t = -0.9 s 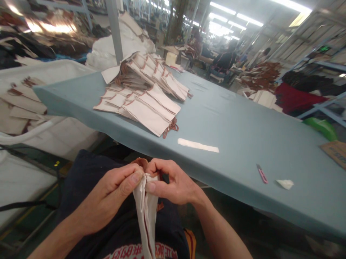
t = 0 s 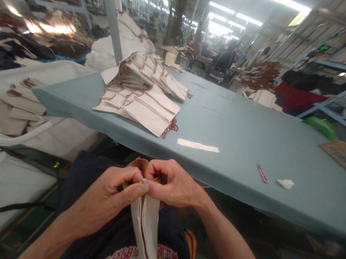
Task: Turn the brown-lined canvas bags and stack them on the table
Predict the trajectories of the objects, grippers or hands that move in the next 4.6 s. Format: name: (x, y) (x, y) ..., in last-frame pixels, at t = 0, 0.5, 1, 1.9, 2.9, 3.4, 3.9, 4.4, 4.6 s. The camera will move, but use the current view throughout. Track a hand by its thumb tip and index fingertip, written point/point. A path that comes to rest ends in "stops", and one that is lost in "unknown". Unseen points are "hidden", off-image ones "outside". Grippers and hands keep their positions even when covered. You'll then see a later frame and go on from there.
cream canvas bag with brown lining: (145, 211) (145, 210) (146, 208) (143, 212) (141, 220) (135, 224) (139, 224) (139, 224) (141, 228)
left hand: (148, 180)/(132, 201) (142, 183)/(132, 203) (145, 184)/(139, 208) (135, 184)/(145, 188) (121, 189)/(132, 202) (123, 189)/(124, 207) (140, 187)/(123, 213) (139, 200)/(122, 215) (134, 201)/(120, 217)
right hand: (129, 195)/(154, 187) (136, 191)/(152, 189) (142, 183)/(154, 187) (138, 188)/(152, 189) (136, 177)/(140, 199) (136, 193)/(143, 205) (140, 191)/(147, 202) (140, 198)/(148, 209) (140, 200)/(148, 210)

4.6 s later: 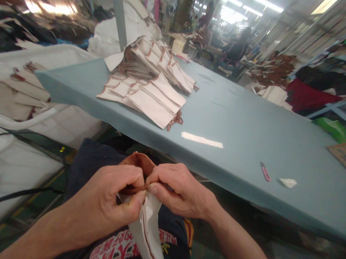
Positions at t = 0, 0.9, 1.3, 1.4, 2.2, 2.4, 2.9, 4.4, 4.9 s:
cream canvas bag with brown lining: (146, 214) (137, 217) (139, 221) (140, 221) (142, 221) (143, 222) (139, 216) (99, 185) (109, 216)
left hand: (139, 188)/(125, 202) (131, 191)/(121, 206) (134, 192)/(121, 214) (137, 194)/(129, 216) (143, 199)/(127, 207) (143, 196)/(127, 204) (138, 191)/(118, 204) (136, 212)/(96, 237) (101, 171)/(109, 206)
right hand: (146, 188)/(153, 197) (137, 191)/(142, 196) (134, 192)/(144, 199) (129, 202)/(149, 198) (131, 211)/(155, 202) (125, 204)/(153, 198) (137, 192)/(146, 197) (118, 205)/(135, 211) (107, 192)/(131, 192)

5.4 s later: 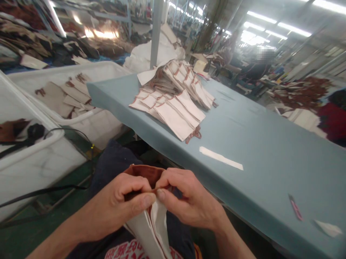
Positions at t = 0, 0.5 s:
cream canvas bag with brown lining: (150, 218) (153, 227)
left hand: (153, 195)/(135, 215) (147, 204)/(134, 233)
right hand: (154, 194)/(162, 203) (155, 207)/(159, 219)

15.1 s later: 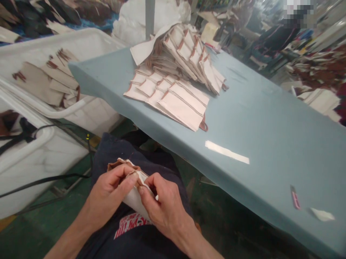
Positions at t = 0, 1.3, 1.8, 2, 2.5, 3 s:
cream canvas bag with brown lining: (137, 196) (140, 196) (132, 206) (130, 207) (130, 210) (138, 213)
left hand: (139, 174)/(137, 186) (132, 166)/(127, 183) unknown
right hand: (141, 188)/(145, 196) (132, 178)/(141, 183) (123, 185)/(130, 174) (127, 177)/(133, 180) (139, 172)/(136, 181) (149, 172)/(149, 179)

